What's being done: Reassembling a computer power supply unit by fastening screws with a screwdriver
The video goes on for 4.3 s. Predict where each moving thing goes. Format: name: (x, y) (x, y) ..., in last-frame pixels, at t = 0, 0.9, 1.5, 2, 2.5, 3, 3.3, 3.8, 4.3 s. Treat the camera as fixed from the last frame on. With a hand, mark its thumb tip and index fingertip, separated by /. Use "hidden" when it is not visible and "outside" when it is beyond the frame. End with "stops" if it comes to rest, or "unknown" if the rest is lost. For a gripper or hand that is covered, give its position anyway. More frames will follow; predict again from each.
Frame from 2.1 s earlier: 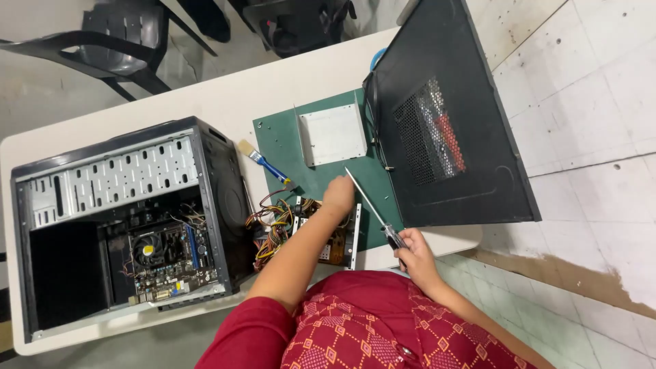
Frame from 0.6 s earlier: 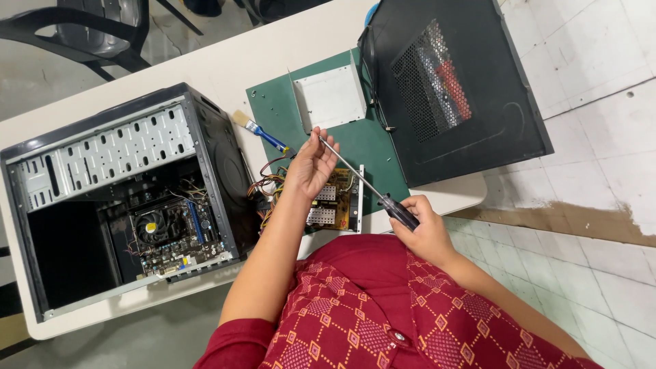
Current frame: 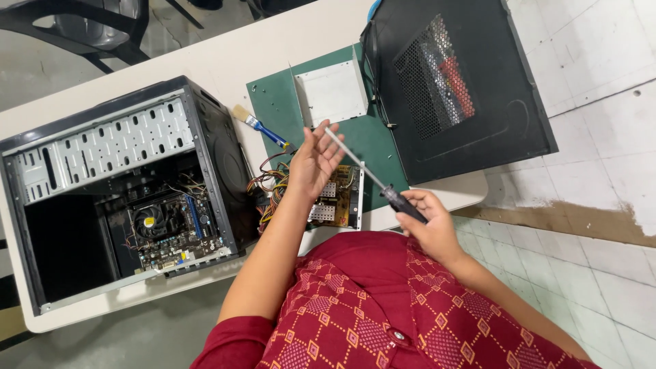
long screwdriver with black and clear handle: (381, 187) (447, 176) (483, 184) (463, 178) (458, 180) (442, 183) (439, 185) (437, 174) (430, 184)
grey power supply unit with fan grille and wires: (330, 197) (328, 194) (351, 186) stops
small metal screw: (326, 128) (340, 126) (373, 181) (367, 181) (366, 182) (362, 183) hidden hidden hidden
left hand: (307, 128)/(328, 123) (363, 208)/(352, 206) (347, 197)/(353, 186) (346, 197)/(352, 181) stops
right hand: (400, 216)/(405, 195) (493, 196)/(493, 183) (546, 173)/(544, 168) (506, 161)/(512, 164) (502, 164)/(510, 165) (462, 179)/(478, 168) (468, 194)/(476, 199) (463, 172)/(488, 162) (456, 191)/(499, 153)

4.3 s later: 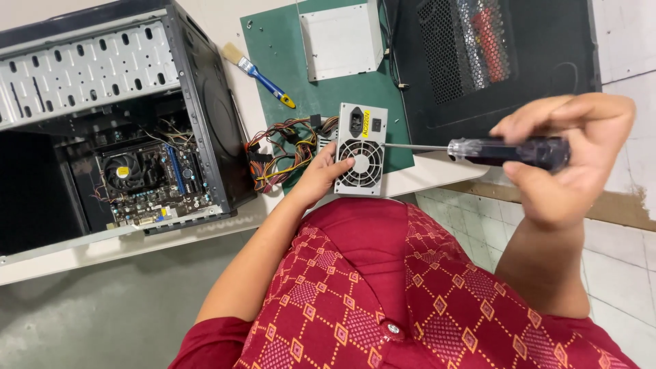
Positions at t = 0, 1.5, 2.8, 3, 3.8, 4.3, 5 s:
long screwdriver with black and clear handle: (475, 150) (486, 140) (483, 143) (483, 142) (480, 146) (473, 140) (466, 151)
right hand: (506, 160)/(570, 118) (540, 117)/(583, 111) (533, 130)/(565, 124) (524, 132)/(595, 130) (512, 133)/(587, 108) (512, 130)/(552, 107) (497, 162)/(509, 134)

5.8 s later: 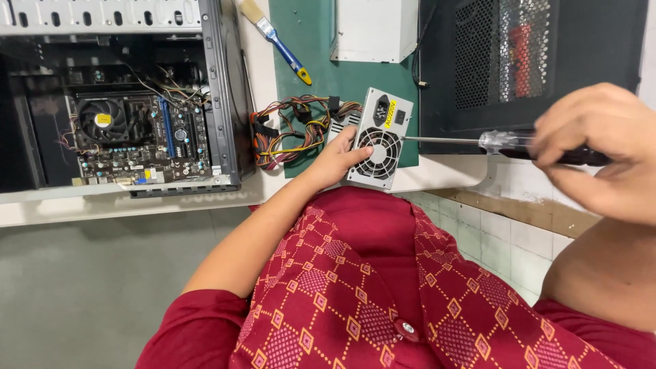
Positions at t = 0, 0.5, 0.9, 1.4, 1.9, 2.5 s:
long screwdriver with black and clear handle: (502, 144) (499, 141) (502, 139) (506, 129) (503, 132) (501, 136)
left hand: (371, 149)/(372, 137) (372, 150)/(375, 134) (372, 151)/(374, 133) (371, 151)/(373, 133) (371, 150)/(374, 133) (391, 168)/(391, 158)
right hand: (535, 156)/(543, 162) (521, 158)/(536, 140) (527, 154)/(563, 127) (530, 133)/(565, 100) unknown

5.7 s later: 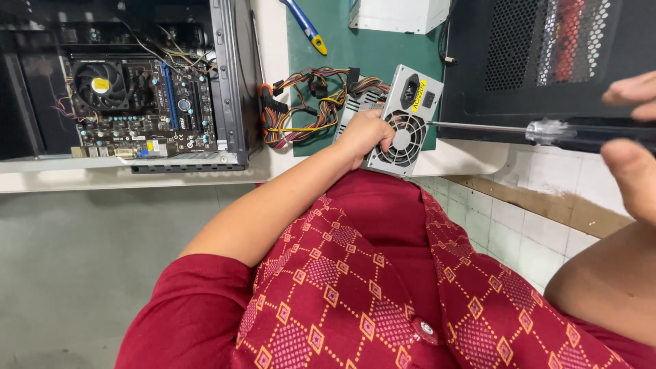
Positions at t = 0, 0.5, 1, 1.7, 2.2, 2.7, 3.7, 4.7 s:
long screwdriver with black and clear handle: hidden (553, 133) (558, 143) (583, 142) (587, 147) (580, 152) (594, 143) (565, 147)
left hand: (388, 147)/(383, 130) (385, 146)/(380, 129) (382, 144)/(383, 128) (391, 129)/(383, 98) (382, 131)/(395, 104) (420, 127)/(406, 101) stops

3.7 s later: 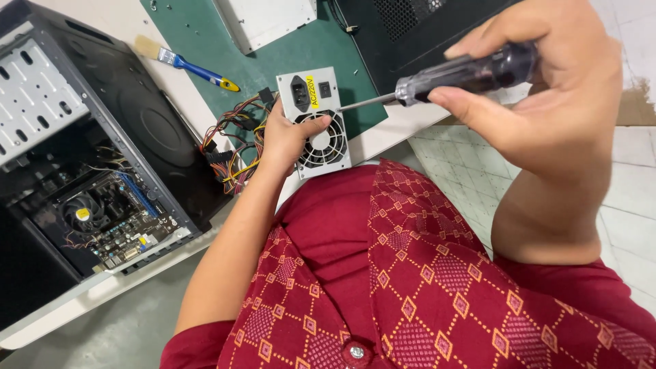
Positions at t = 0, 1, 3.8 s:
long screwdriver with black and clear handle: (434, 86) (405, 107) (581, 30)
left hand: (330, 121)/(310, 98) (331, 119)/(313, 98) (324, 140)/(325, 136)
right hand: (422, 96)/(483, 58) (430, 113)/(432, 126) (602, 45)/(609, 31)

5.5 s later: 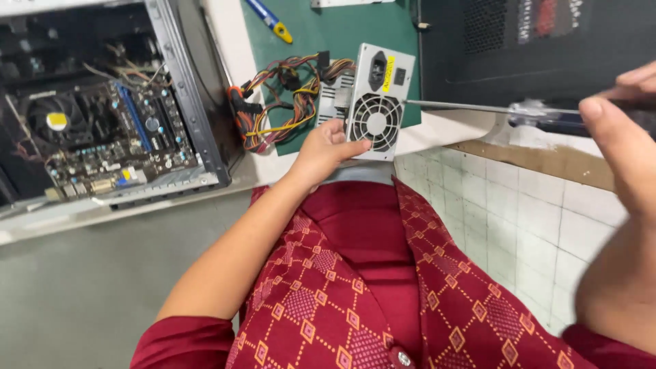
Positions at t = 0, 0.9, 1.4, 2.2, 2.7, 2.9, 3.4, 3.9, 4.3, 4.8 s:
long screwdriver with black and clear handle: hidden (575, 76) (598, 51) (554, 105) (558, 103) (557, 103) (559, 99) (559, 99) (558, 100) (554, 91)
left hand: (371, 146)/(363, 131) (368, 142)/(345, 116) (369, 143)/(360, 115) (362, 134)/(351, 124) (339, 111)/(344, 116) (339, 110)/(346, 113) (345, 108)/(354, 116) (376, 124)/(354, 119) (376, 122)/(366, 103) (363, 119)/(359, 111)

